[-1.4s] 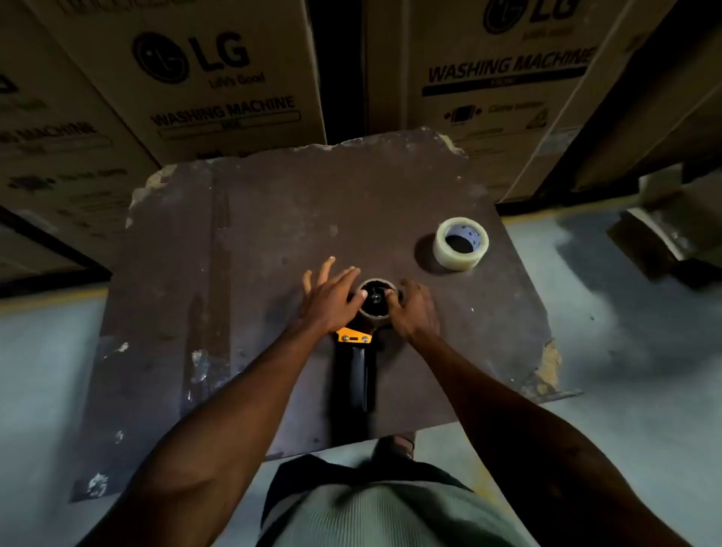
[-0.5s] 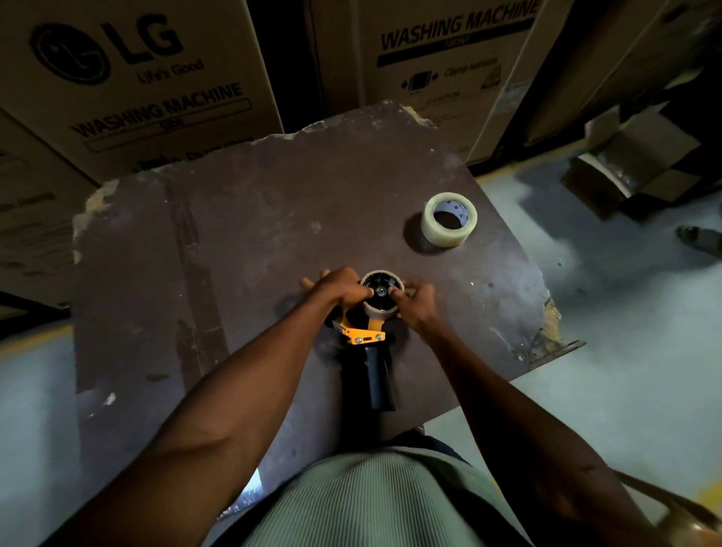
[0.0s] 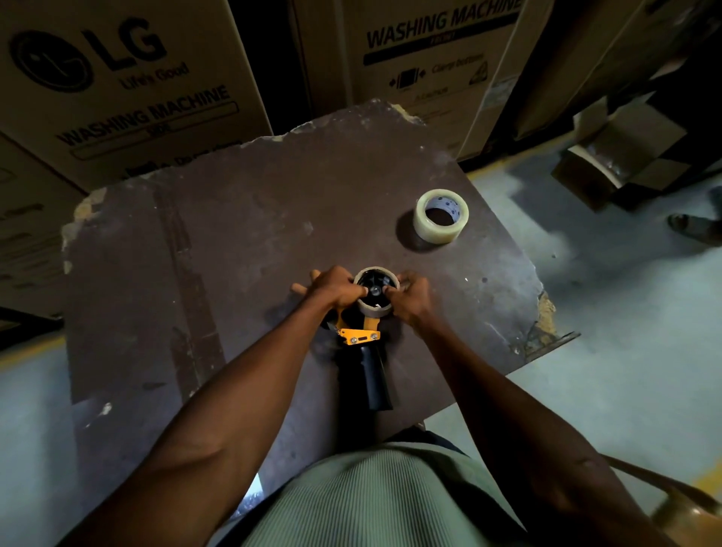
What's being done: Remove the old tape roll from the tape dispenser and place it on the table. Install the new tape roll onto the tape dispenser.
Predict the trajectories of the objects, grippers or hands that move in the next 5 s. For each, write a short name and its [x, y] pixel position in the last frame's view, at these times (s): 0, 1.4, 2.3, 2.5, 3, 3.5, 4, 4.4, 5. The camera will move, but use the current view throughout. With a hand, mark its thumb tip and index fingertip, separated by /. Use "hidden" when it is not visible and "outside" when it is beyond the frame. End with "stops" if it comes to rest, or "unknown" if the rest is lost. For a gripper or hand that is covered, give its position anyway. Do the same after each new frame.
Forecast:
nearly empty cardboard tape roll: [376, 291] [378, 287] [379, 282] [381, 281] [419, 289] [498, 310] [505, 306] [503, 313] [503, 313]
left hand: [362, 290]/[356, 298] [367, 307]/[361, 266] [370, 309]/[368, 266] [373, 301]/[368, 258] [385, 293]/[377, 256] [391, 298]/[384, 268] [378, 305]/[372, 281] [338, 323]/[334, 305] [314, 348]/[312, 328]
right hand: [385, 290]/[391, 287] [376, 313]/[379, 274] [382, 312]/[390, 268] [382, 309]/[394, 263] [411, 314]/[426, 268] [485, 327]/[509, 294] [474, 313]/[498, 287] [387, 332]/[398, 327] [348, 361]/[345, 372]

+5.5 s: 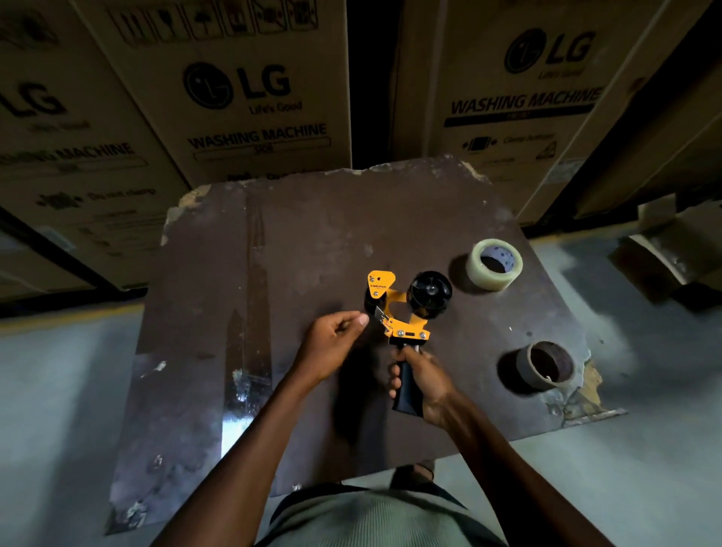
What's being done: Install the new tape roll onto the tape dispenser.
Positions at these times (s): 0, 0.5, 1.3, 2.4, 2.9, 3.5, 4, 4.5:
orange and black tape dispenser: [405, 323] [408, 280] [415, 280] [400, 350] stops
left hand: [365, 319]/[366, 317] [385, 261]/[387, 279] [388, 281]/[394, 289] [364, 310]/[364, 309] [363, 319]/[365, 313] [450, 303]/[432, 278] [505, 275]/[472, 261] [480, 268]/[455, 256]
right hand: [395, 358]/[394, 361] [396, 316]/[397, 319] [401, 314]/[406, 319] [396, 384]/[400, 392] [420, 357]/[435, 358] [473, 306]/[508, 280] [496, 274]/[518, 234] [481, 277]/[496, 236]

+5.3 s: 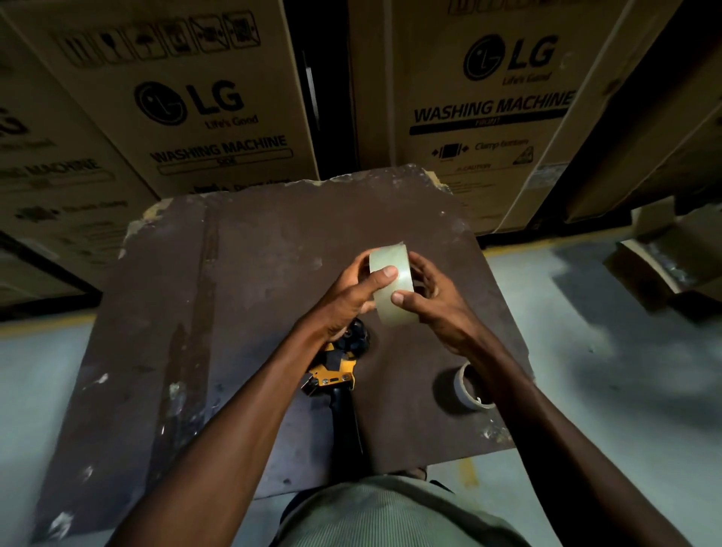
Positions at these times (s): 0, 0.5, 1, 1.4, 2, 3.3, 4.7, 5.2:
full clear tape roll: [393, 284] [377, 295] [366, 298] [366, 298] [366, 298] [367, 310] [338, 327] [340, 329]
left hand: [395, 271]/[392, 253] [380, 287]/[375, 256] [366, 267]/[371, 248] [353, 253]/[366, 247] [358, 265]/[358, 261] [349, 260]/[355, 268] [303, 353]/[300, 352] [305, 357]/[303, 359]
right hand: [390, 296]/[398, 256] [374, 311]/[378, 257] [362, 327]/[366, 253] [353, 304]/[362, 252] [352, 292]/[358, 257] [361, 307]/[354, 266] [330, 357]/[340, 289] [334, 358]/[339, 292]

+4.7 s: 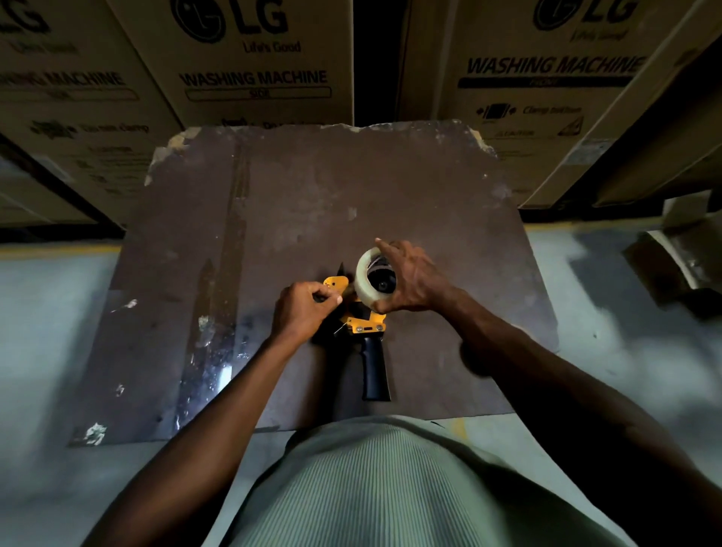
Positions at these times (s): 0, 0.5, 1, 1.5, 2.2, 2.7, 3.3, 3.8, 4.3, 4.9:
left hand: [340, 299]/[336, 298] [342, 304]/[339, 305] [339, 295]/[336, 298] [369, 278]/[365, 252] [359, 281]/[359, 259] [359, 273]/[361, 257] [355, 273]/[360, 256] [360, 280]/[363, 253] [363, 282]/[365, 255] [365, 290]/[368, 257]
right hand: [370, 306]/[382, 240] [371, 308]/[379, 243] [373, 308]/[379, 243] [370, 309]/[384, 243] [402, 269]/[396, 278] [402, 265]/[396, 280] [397, 265]/[393, 284] [402, 274]/[400, 276] [407, 274]/[401, 274] [408, 281]/[402, 279]

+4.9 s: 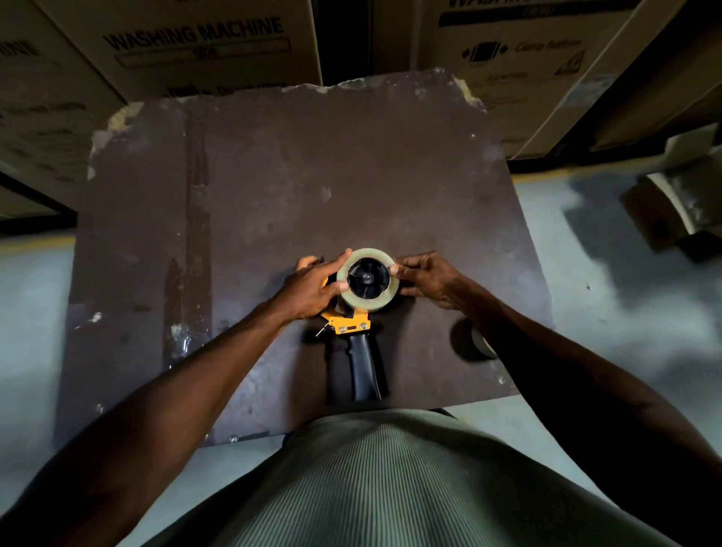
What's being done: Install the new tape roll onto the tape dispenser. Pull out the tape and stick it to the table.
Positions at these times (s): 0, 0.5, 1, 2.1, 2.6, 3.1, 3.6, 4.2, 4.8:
left hand: [346, 283]/[346, 246] [346, 284]/[345, 249] [338, 300]/[334, 296] [338, 303]/[336, 304] [332, 318]/[328, 322] [299, 334]/[296, 340] [278, 312]/[278, 311] [291, 299]/[297, 293] [302, 303]/[303, 308]
right hand: [391, 270]/[384, 268] [390, 270]/[385, 271] [389, 271]/[386, 269] [355, 355]/[362, 360] [346, 354]/[355, 359] [352, 354]/[358, 358] [360, 359]/[364, 359] stops

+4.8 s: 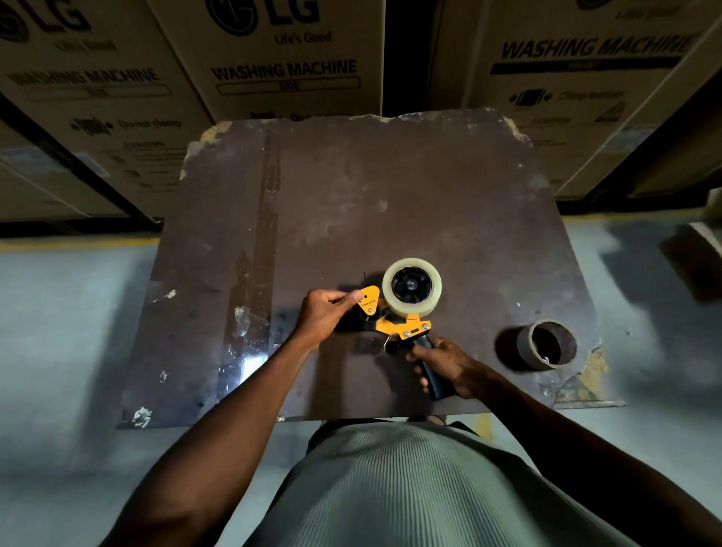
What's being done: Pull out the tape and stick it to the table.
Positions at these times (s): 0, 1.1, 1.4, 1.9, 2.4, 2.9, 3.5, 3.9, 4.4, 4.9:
orange and black tape dispenser: [403, 321] [406, 323] [407, 323] [406, 324] [405, 322] [417, 332] [409, 367] stops
full clear tape roll: [412, 286] [412, 284] [413, 285] [412, 284] [412, 286] [429, 291] [425, 330] [415, 333] [403, 337] [402, 336]
left hand: [360, 294]/[358, 300] [364, 295]/[356, 299] [363, 295]/[356, 300] [363, 294]/[355, 300] [363, 293]/[356, 298] [367, 299]/[364, 306] [374, 320]/[378, 315] [381, 311]/[388, 309] [379, 319]/[382, 306] [357, 359]/[389, 315]
right hand: [407, 357]/[413, 358] [387, 336]/[386, 326] [383, 332]/[385, 329] [386, 323]/[387, 318] [407, 355]/[408, 363] [421, 366]/[423, 374] [409, 397]/[417, 398] [402, 398]/[420, 394] [401, 398]/[403, 404] [395, 402]/[398, 403]

